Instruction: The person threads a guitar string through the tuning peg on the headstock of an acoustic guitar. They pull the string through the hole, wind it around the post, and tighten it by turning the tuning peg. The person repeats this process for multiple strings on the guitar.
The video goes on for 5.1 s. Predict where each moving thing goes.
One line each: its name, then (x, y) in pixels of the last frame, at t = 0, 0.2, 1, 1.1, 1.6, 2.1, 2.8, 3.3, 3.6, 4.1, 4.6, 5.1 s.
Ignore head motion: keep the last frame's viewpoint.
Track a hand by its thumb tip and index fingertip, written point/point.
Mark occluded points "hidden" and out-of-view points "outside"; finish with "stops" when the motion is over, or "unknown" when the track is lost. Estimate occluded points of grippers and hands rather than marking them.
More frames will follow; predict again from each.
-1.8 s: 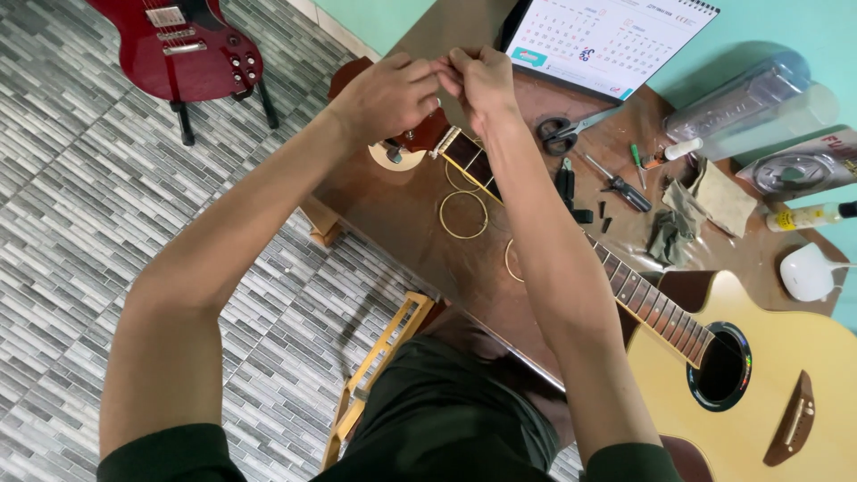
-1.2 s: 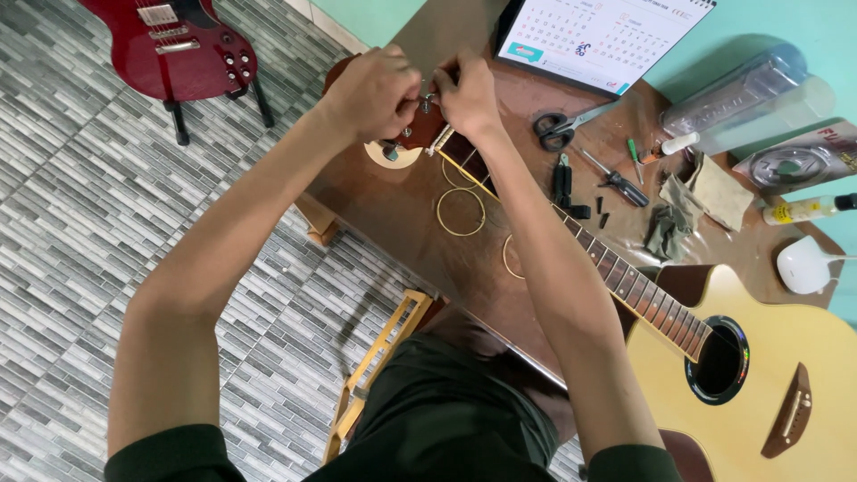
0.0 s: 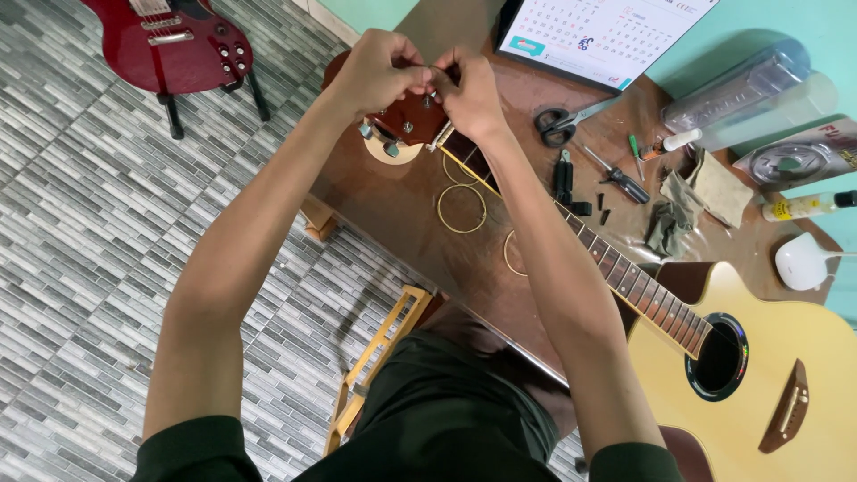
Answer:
thin metal guitar string: (428, 68) (430, 71) (419, 87) (420, 87) (416, 85) (416, 82) (423, 77) stops
right hand: (430, 73)/(433, 80) (435, 76)/(440, 81) (423, 101)/(423, 87) (426, 100)/(423, 85) (421, 93)/(413, 92) (423, 90)/(409, 86) (424, 87)/(414, 83) (424, 86)/(419, 85) (424, 88)/(433, 87) (419, 95)/(431, 78) (419, 84)/(419, 88) (428, 81)/(430, 86)

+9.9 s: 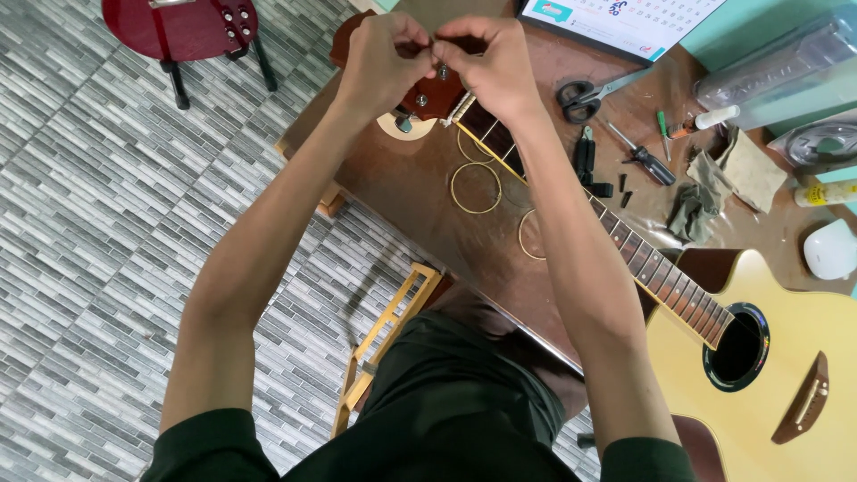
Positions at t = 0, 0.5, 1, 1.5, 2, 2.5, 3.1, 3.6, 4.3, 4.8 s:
thin metal guitar string: (434, 43) (437, 49) (431, 58) (431, 64) (439, 60) (436, 52) (434, 57) (439, 51) (436, 54) (440, 48)
left hand: (436, 51)/(432, 52) (433, 52)/(431, 41) (423, 60)/(416, 35) (419, 75)/(422, 62) (431, 69)/(431, 64) (425, 62)/(427, 60) (419, 67)/(427, 61) (432, 74)/(429, 58) (418, 46)/(421, 35) (428, 56)/(433, 46)
right hand: (435, 47)/(435, 36) (436, 56)/(435, 61) (439, 62)/(434, 66) (444, 76)/(439, 71) (449, 61)/(441, 40) (443, 16)/(438, 13) (443, 70)/(430, 33) (454, 78)/(444, 47) (444, 48)/(440, 51) (443, 49)/(438, 55)

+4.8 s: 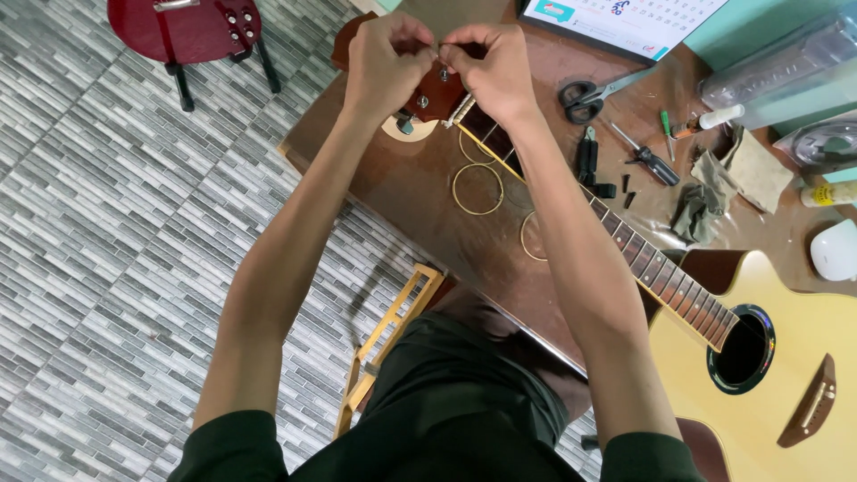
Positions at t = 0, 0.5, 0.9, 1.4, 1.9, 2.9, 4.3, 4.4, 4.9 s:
left hand: (427, 56)/(433, 47) (434, 60)/(438, 56) (429, 53)/(436, 61) (440, 59)/(436, 59) (428, 57)/(425, 64) (435, 56)/(438, 54) (430, 47)/(436, 47) (428, 50)/(433, 50) (421, 55)/(424, 65)
right hand: (443, 49)/(438, 56) (440, 59)/(439, 50) (443, 54)/(439, 58) (451, 54)/(450, 58) (451, 58)/(445, 63) (447, 57)/(445, 63) (442, 54)/(439, 54) (441, 55)/(439, 55) (434, 67)/(432, 52)

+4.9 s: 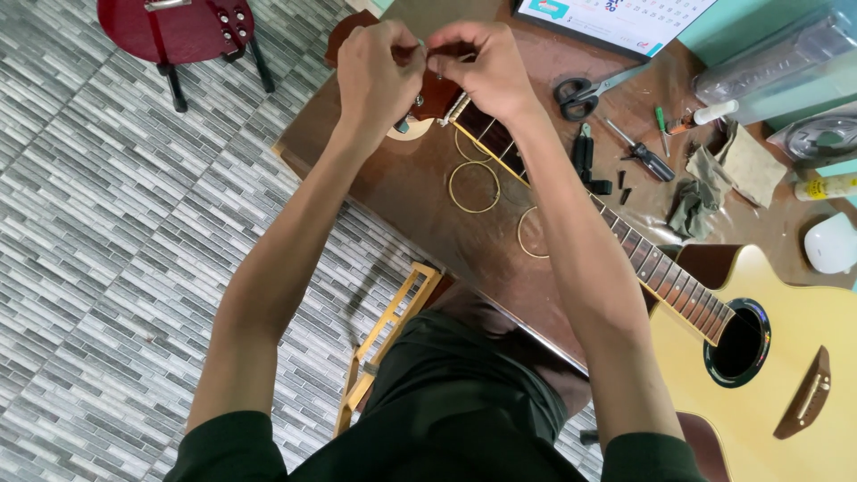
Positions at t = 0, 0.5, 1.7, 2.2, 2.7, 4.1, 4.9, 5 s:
left hand: (415, 52)/(418, 61) (417, 53)/(426, 39) (427, 51)/(430, 57) stops
right hand: (428, 63)/(426, 49) (438, 50)/(429, 49) (439, 48)/(429, 48) (446, 51)/(428, 44) (436, 48)/(436, 43) (441, 53)/(435, 56) stops

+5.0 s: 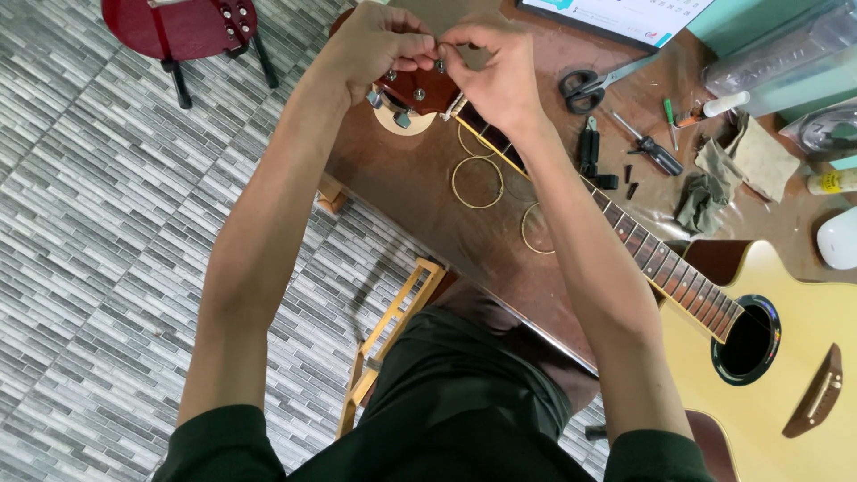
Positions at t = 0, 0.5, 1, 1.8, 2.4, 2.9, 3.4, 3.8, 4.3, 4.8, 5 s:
left hand: (433, 44)/(434, 45) (433, 46)/(432, 45) (432, 52)/(432, 49) (412, 44)/(421, 53) (433, 45)/(439, 37) (431, 43)/(431, 43) (427, 31)/(435, 34) (440, 42)/(438, 50) (441, 48)/(436, 51) (434, 48)/(427, 46) (436, 42)/(429, 47)

